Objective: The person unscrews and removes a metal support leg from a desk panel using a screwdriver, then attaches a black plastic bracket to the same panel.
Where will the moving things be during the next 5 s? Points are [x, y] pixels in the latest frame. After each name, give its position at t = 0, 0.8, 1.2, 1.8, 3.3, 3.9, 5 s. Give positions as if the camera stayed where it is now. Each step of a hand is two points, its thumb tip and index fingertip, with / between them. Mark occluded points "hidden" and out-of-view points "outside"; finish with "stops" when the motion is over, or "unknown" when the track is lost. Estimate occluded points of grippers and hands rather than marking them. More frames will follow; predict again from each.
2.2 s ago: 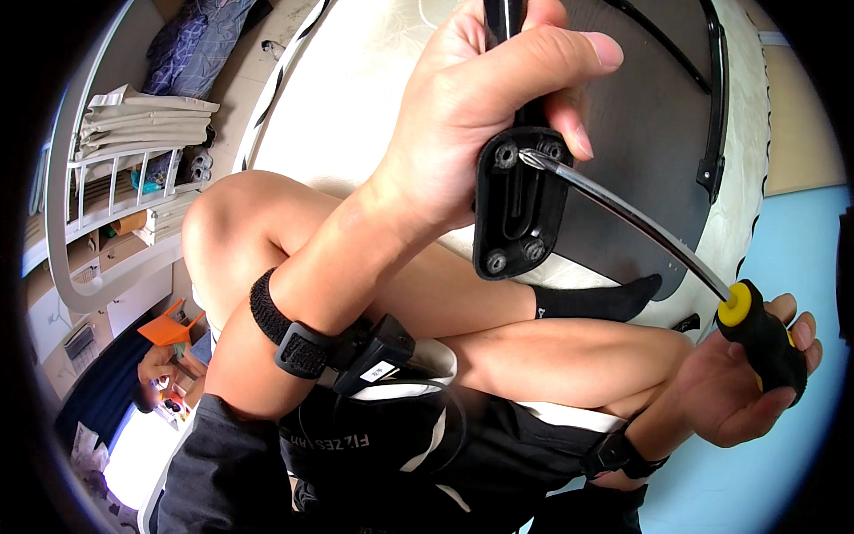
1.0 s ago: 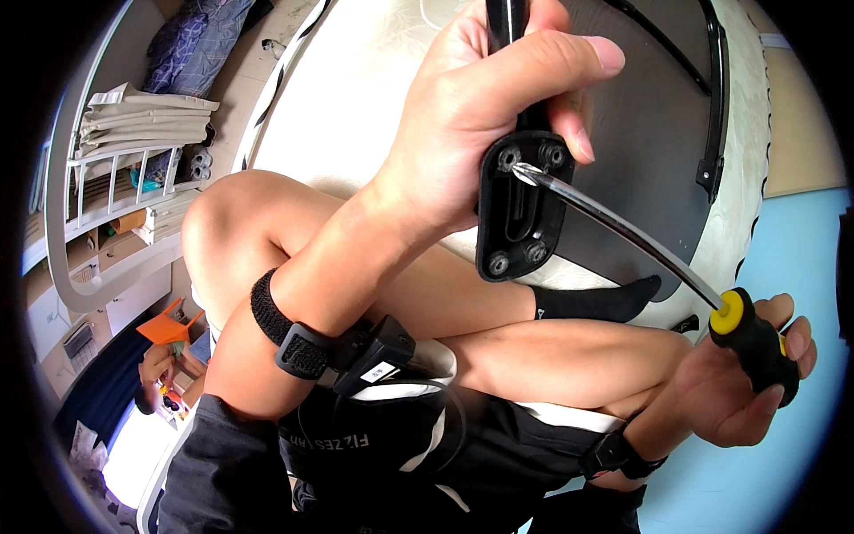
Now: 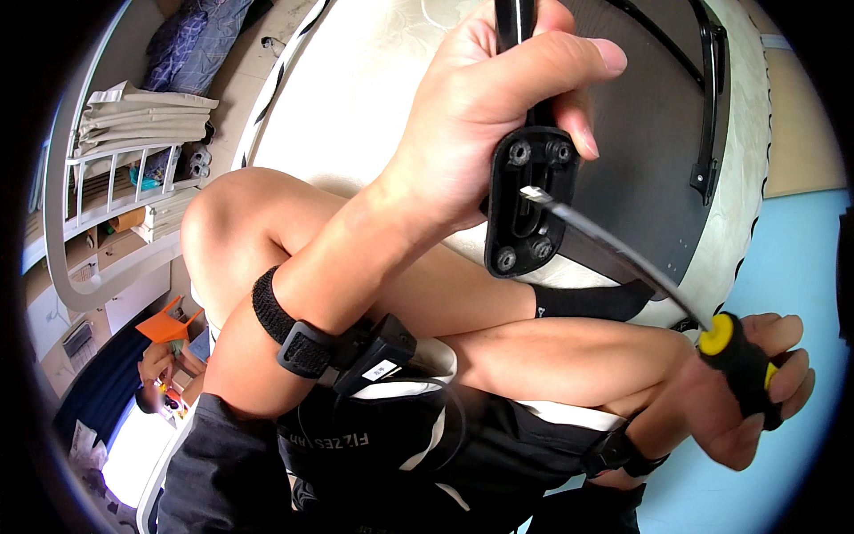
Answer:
black and yellow screwdriver: [697, 315] [704, 296] [702, 303] [749, 298] [706, 246] [722, 256] [717, 259]
black U-shaped metal leg with end brackets: [538, 136] [540, 140] [543, 143] [554, 141] [532, 124] [535, 136] [536, 136]
left hand: [603, 38]/[552, 53] [595, 57]/[539, 72] [595, 63]/[558, 78] [632, 40]/[572, 61] [569, 17]/[600, 79] [577, 28]/[617, 76] [577, 33]/[621, 77]
right hand: [746, 436]/[770, 410] [752, 411]/[778, 385] [753, 435]/[776, 401] [775, 414]/[792, 389] [705, 380]/[749, 357] [716, 376]/[751, 359] [693, 379]/[744, 394]

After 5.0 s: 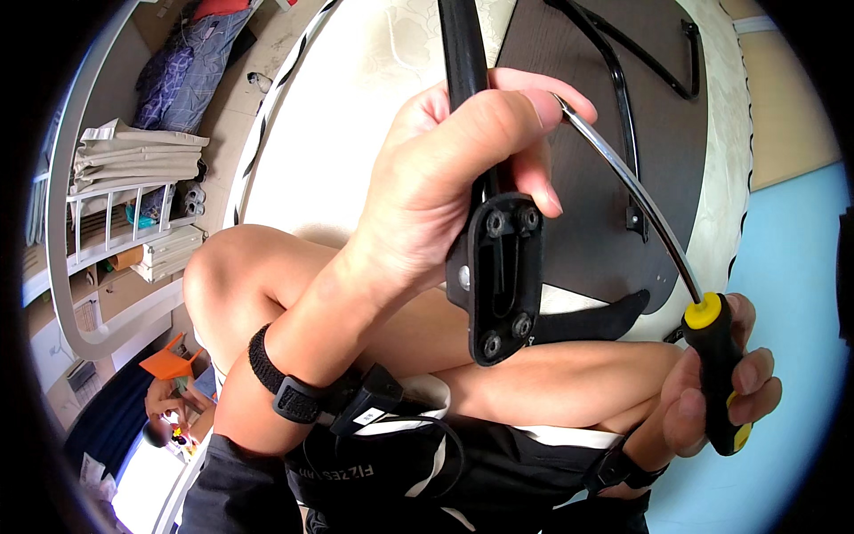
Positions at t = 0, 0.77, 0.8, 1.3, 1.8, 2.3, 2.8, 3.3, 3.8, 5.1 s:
black and yellow screwdriver: [691, 283] [678, 284] [676, 284] [682, 276] [688, 277] [692, 281] [695, 280] [694, 282] [692, 282] [690, 331]
left hand: [528, 86]/[581, 117] [524, 82]/[571, 118] [524, 81]/[571, 117] [522, 75]/[576, 106] [524, 80]/[573, 118] [528, 86]/[572, 123] [525, 85]/[574, 127] [530, 84]/[576, 128] [529, 83]/[575, 126] [526, 69]/[560, 128]
right hand: [671, 401]/[725, 411] [661, 405]/[713, 417] [660, 404]/[711, 416] [662, 388]/[715, 411] [670, 392]/[729, 405] [679, 389]/[736, 399] [682, 393]/[741, 396] [686, 392]/[741, 397] [687, 393]/[741, 398] [740, 429]/[774, 352]

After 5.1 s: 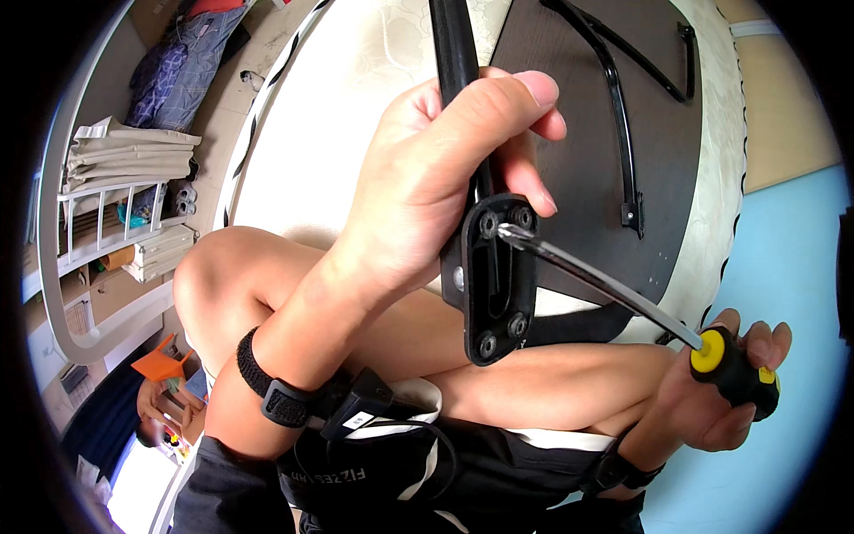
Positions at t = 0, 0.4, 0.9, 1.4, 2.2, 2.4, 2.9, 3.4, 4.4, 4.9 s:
black and yellow screwdriver: [682, 334] [674, 334] [678, 331] [670, 339] [685, 318] [685, 310] [681, 276] [675, 243] [674, 477] [620, 462]
black U-shaped metal leg with end brackets: [488, 195] [483, 194] [484, 193] [483, 189] [490, 191] [498, 189] [594, 180] [572, 183] [455, 203] [456, 230]
left hand: [518, 72]/[552, 132] [514, 72]/[548, 131] [514, 69]/[549, 129] [516, 72]/[548, 127] [521, 70]/[553, 127] [543, 82]/[557, 128] [577, 94]/[574, 108] [568, 103]/[574, 128] [387, 14]/[516, 108] [396, 0]/[515, 116]
right hand: [733, 431]/[766, 354] [724, 445]/[765, 357] [726, 442]/[764, 362] [710, 450]/[759, 376] [737, 419]/[772, 356] [741, 407]/[769, 349] unknown

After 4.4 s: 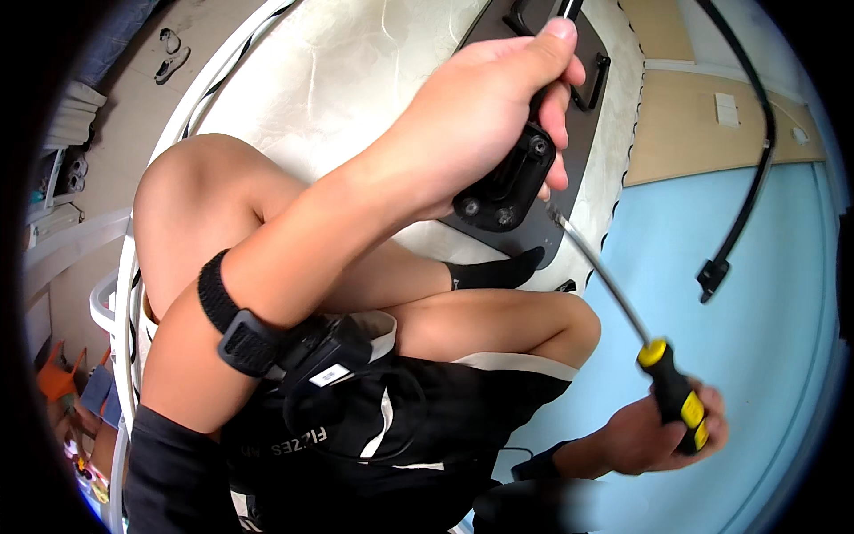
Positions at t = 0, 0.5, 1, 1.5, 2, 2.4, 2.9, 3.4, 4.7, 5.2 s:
black and yellow screwdriver: [643, 338] [593, 349] [595, 346] [584, 314] [573, 306] [574, 305] [562, 302] [555, 294] [575, 307] [569, 322]
black U-shaped metal leg with end brackets: [531, 131] [534, 145] [529, 149] [520, 146] [522, 135] [524, 127] [523, 124] [518, 128] [503, 130] [501, 123]
left hand: [567, 30]/[575, 94] [579, 30]/[591, 99] [566, 33]/[584, 97] [546, 32]/[569, 95] [539, 30]/[557, 87] [539, 23]/[559, 82] [537, 12]/[559, 79] [527, 26]/[550, 86] [509, 42]/[534, 90] [504, 37]/[529, 86]
right hand: [671, 424]/[704, 423] [628, 429]/[661, 411] [632, 404]/[648, 379] [628, 369]/[627, 345] [618, 374]/[635, 350] [623, 370]/[633, 343] [615, 369]/[626, 340] [609, 358]/[612, 332] [582, 402]/[625, 403] [568, 417]/[610, 421]

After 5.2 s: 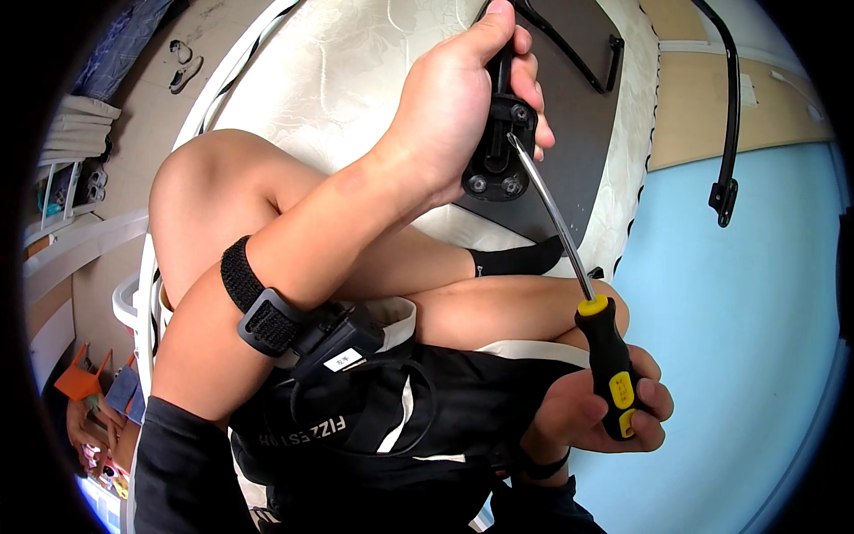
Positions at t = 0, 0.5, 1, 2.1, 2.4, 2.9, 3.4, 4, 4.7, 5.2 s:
black and yellow screwdriver: [590, 296] [588, 308] [561, 304] [654, 266] [648, 258] [614, 262] [618, 253] [658, 289] [655, 208] [601, 213]
black U-shaped metal leg with end brackets: [502, 91] [489, 74] [638, 14] [749, 126] [750, 134] [666, 123] [682, 134] [662, 95] [644, 96] [638, 75]
left hand: [494, 6]/[525, 51] outside/[501, 59] [486, 14]/[456, 47] outside [552, 90]/[535, 106] [633, 245]/[637, 179] [693, 210]/[683, 177] [662, 189]/[643, 138] [639, 171]/[615, 126] [630, 147]/[604, 105]
right hand: [591, 399]/[636, 403] [662, 363]/[685, 329] [620, 303]/[610, 298] [696, 261]/[689, 234] [689, 256]/[680, 234] [647, 245]/[644, 217] [671, 251]/[664, 221] [706, 284]/[685, 259] [651, 278]/[674, 233] [587, 255]/[616, 219]

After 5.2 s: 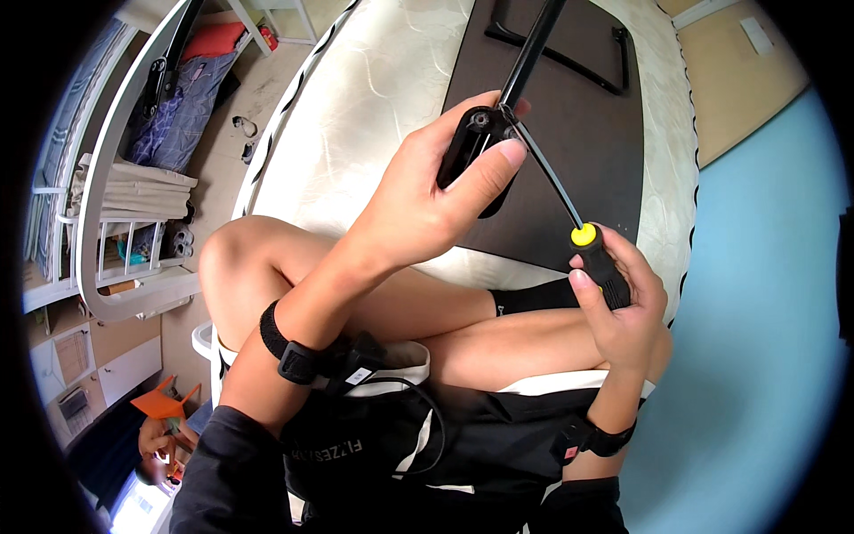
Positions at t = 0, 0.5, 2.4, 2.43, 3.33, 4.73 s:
black and yellow screwdriver: [580, 228] [585, 235] [589, 236] [591, 237] [576, 234] [576, 248]
black U-shaped metal leg with end brackets: [524, 67] [513, 65] [515, 70] [515, 71] [509, 65] [533, 83]
left hand: [529, 149]/[522, 114] [523, 180]/[506, 119] [525, 188]/[513, 126] [525, 188]/[513, 126] [518, 180]/[502, 122] [512, 196]/[512, 137]
right hand: [576, 277]/[597, 230] [589, 266]/[606, 234] [595, 266]/[610, 237] [595, 266]/[610, 238] [582, 265]/[595, 234] [586, 275]/[598, 246]

